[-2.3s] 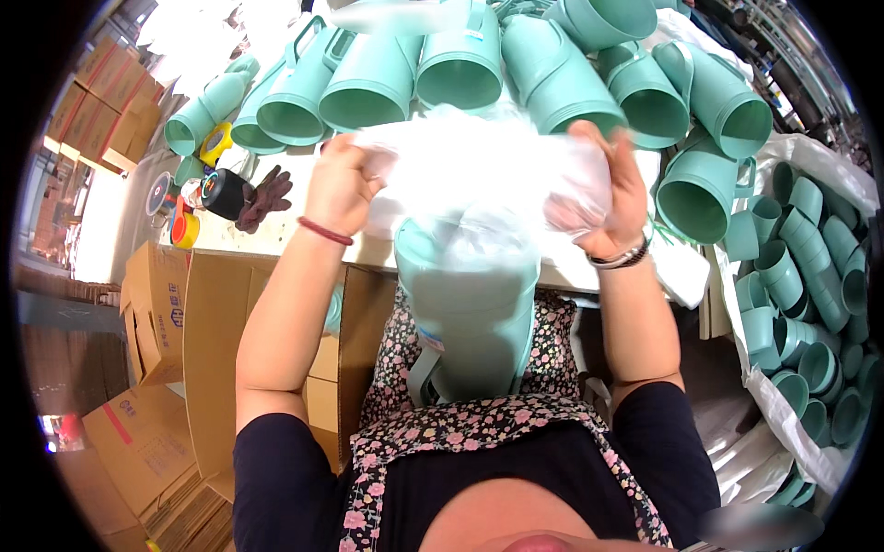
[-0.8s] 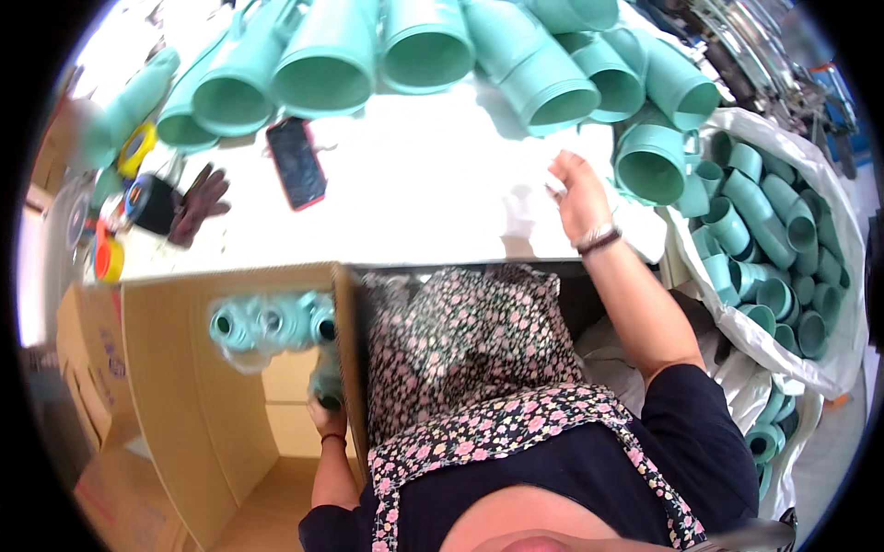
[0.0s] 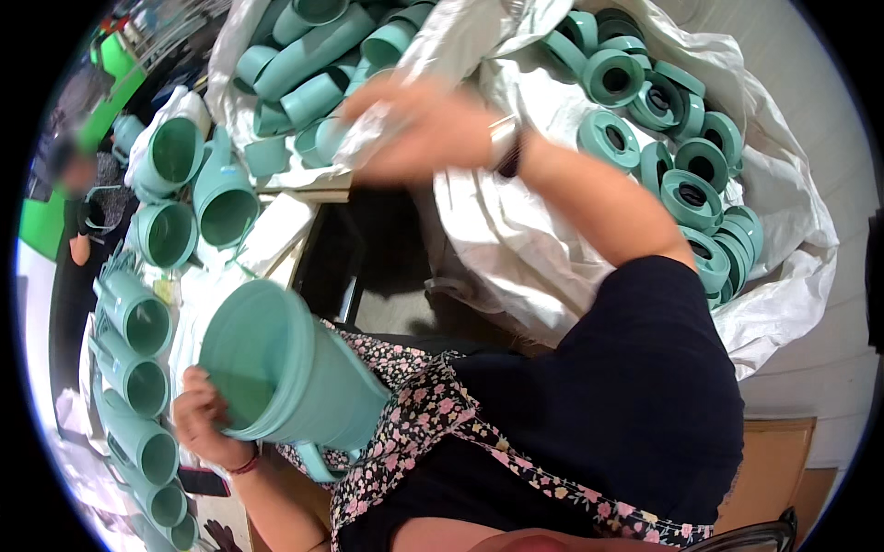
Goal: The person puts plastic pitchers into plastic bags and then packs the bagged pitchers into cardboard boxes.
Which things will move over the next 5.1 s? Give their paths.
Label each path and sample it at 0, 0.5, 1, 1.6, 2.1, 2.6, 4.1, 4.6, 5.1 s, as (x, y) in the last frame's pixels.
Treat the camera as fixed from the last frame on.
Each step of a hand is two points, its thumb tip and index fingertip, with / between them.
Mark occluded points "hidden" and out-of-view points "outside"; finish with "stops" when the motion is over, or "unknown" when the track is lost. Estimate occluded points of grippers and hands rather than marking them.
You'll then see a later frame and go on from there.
mint green plastic pitcher: (293, 375) (297, 380) (290, 395) (255, 428) (256, 511) (229, 459) outside hidden hidden
mint green plastic pitcher: hidden hidden hidden hidden hidden hidden hidden (107, 269) (209, 383)
mint green pitcher lid: hidden outside (175, 394) (182, 424) (216, 532) (194, 444) outside hidden hidden
clear plastic bag: hidden hidden hidden hidden (212, 396) (151, 409) outside hidden hidden
left hand: (185, 413)/(198, 405) (181, 398)/(175, 374) (154, 435)/(154, 406) (231, 444)/(175, 445) outside (153, 416)/(152, 410) outside (441, 529)/(428, 537) (168, 486)/(144, 463)
right hand: (393, 152)/(374, 126) outside (160, 366)/(161, 335) (226, 435)/(161, 395) (211, 416)/(208, 410) (137, 386)/(136, 389) (259, 520)/(255, 516) (91, 252)/(103, 248) (230, 317)/(212, 317)

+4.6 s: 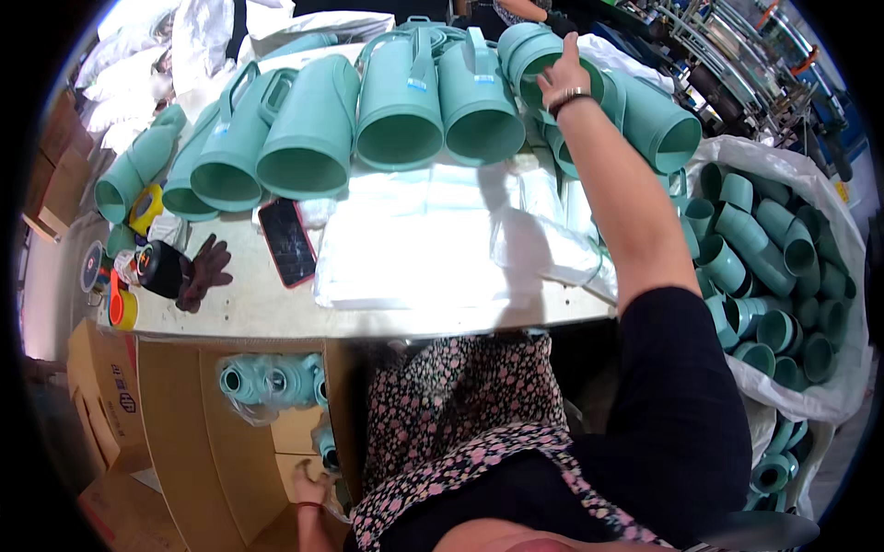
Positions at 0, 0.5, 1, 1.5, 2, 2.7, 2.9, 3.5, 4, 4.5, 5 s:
mint green plastic pitcher: (541, 63) (549, 294) (509, 317) (515, 344) (509, 354) (493, 358) (482, 362) (474, 369) (367, 341) (428, 308) (435, 314)
mint green pitcher lid: hidden hidden (711, 504) (557, 226) (518, 237) (487, 256) (472, 262) (457, 268) (300, 268) (418, 249) (427, 252)
clear plastic bag: hidden hidden hidden hidden hidden hidden hidden hidden (439, 195) (434, 178) (423, 193)
left hand: (326, 475)/(309, 461) (446, 279)/(465, 221) (450, 161)/(457, 149) (535, 237)/(533, 187) (450, 217)/(460, 196) (480, 309)/(458, 245) (474, 317)/(447, 249) (458, 325)/(431, 256) (233, 263)/(251, 251) (390, 241)/(394, 246) (311, 160)/(331, 155)
right hand: (566, 43)/(557, 53) (620, 307)/(616, 284) (717, 492)/(731, 492) (661, 251)/(638, 252) (570, 248)/(566, 211) (505, 307)/(533, 238) (500, 333)/(519, 242) (482, 320)/(501, 253) (434, 170)/(436, 160) (472, 166)/(455, 167) (527, 201)/(520, 189)

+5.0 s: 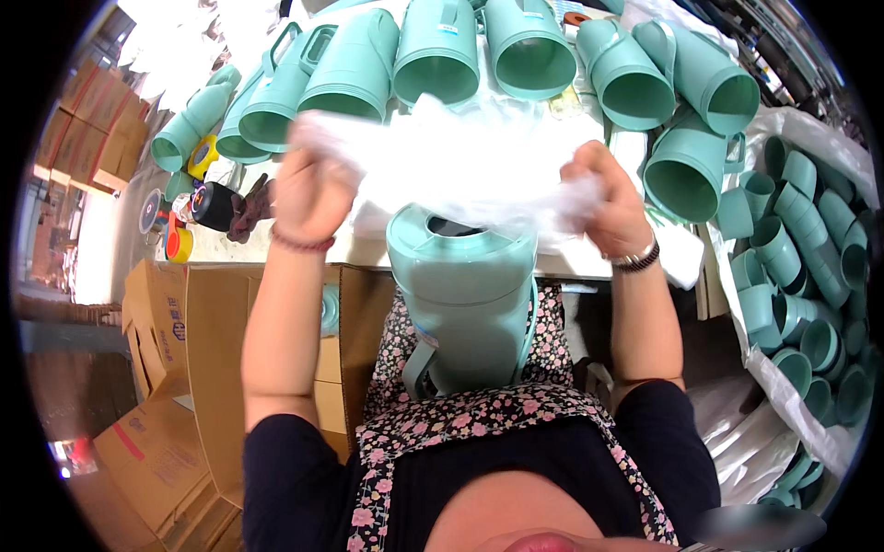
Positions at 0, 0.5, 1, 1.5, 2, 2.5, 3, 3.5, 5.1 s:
mint green plastic pitcher: (464, 301) (486, 316) (227, 403) (372, 480) (379, 485) hidden hidden hidden hidden
mint green plastic pitcher: (437, 55) (437, 55) (437, 55) (437, 55) (434, 100) (565, 361) (586, 365) (552, 384) (457, 297)
mint green pitcher lid: (460, 232) (491, 248) (399, 429) (367, 490) (375, 495) hidden hidden hidden hidden
mint green pitcher lid: hidden hidden hidden hidden hidden hidden hidden (603, 236) (453, 233)
clear plastic bag: (453, 166) (485, 314) (234, 406) (371, 479) (377, 482) hidden hidden hidden hidden
left hand: (327, 134)/(349, 127) (400, 429)/(397, 406) (239, 448)/(233, 433) (421, 473)/(418, 459) (406, 494)/(397, 492) (501, 264)/(508, 255) (563, 214)/(576, 190) (527, 223)/(525, 168) (405, 233)/(409, 235)
right hand: (578, 178)/(569, 163) (548, 380)/(540, 376) (597, 295)/(607, 292) (539, 197)/(538, 174) (516, 94)/(494, 86) (688, 419)/(727, 384) unknown

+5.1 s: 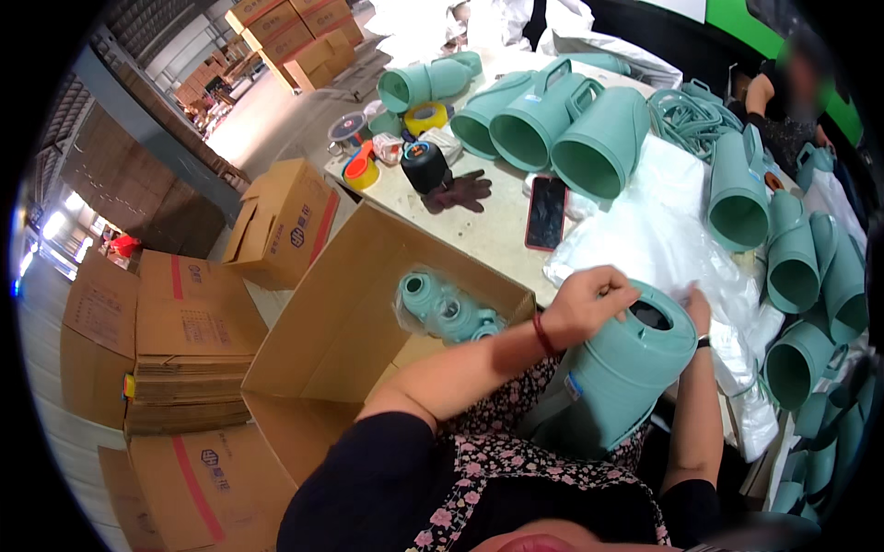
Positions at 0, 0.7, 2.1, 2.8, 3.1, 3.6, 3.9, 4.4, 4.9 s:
mint green plastic pitcher: (615, 370) (613, 384) (613, 384) (624, 412) (617, 400) (538, 418) (307, 331) (409, 357) (392, 358)
mint green pitcher lid: (646, 320) (657, 325) (657, 325) (657, 387) (678, 343) hidden hidden hidden (379, 365)
clear plastic bag: (663, 241) (700, 272) (684, 252) (599, 372) (612, 360) (542, 406) (310, 323) (410, 354) (408, 335)
left hand: (628, 300)/(626, 303) (699, 229)/(691, 213) (619, 280)/(620, 274) (513, 443)/(514, 437) (474, 442)/(479, 438) (432, 417)/(437, 380) (332, 330)/(311, 304) (396, 362)/(386, 351) (544, 333)/(549, 316)
right hand: (685, 286)/(679, 294) (748, 268)/(740, 261) (700, 365)/(697, 367) (630, 423)/(637, 407) (619, 518)/(615, 505) (500, 419)/(552, 390) (332, 374)/(337, 361) (660, 395)/(659, 394) (631, 195)/(634, 191)

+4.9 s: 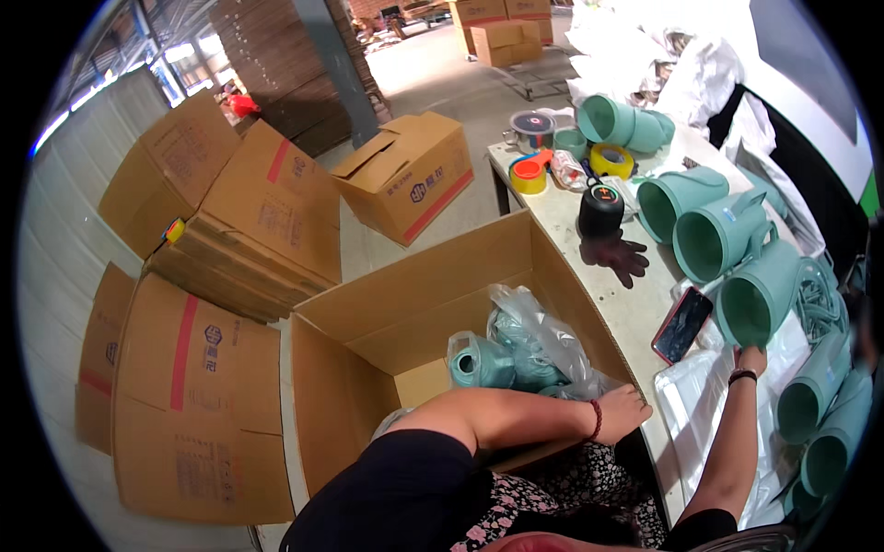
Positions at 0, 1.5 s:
mint green plastic pitcher: (757, 294) (657, 548)
left hand: (628, 423)/(641, 410) (759, 455)/(762, 455)

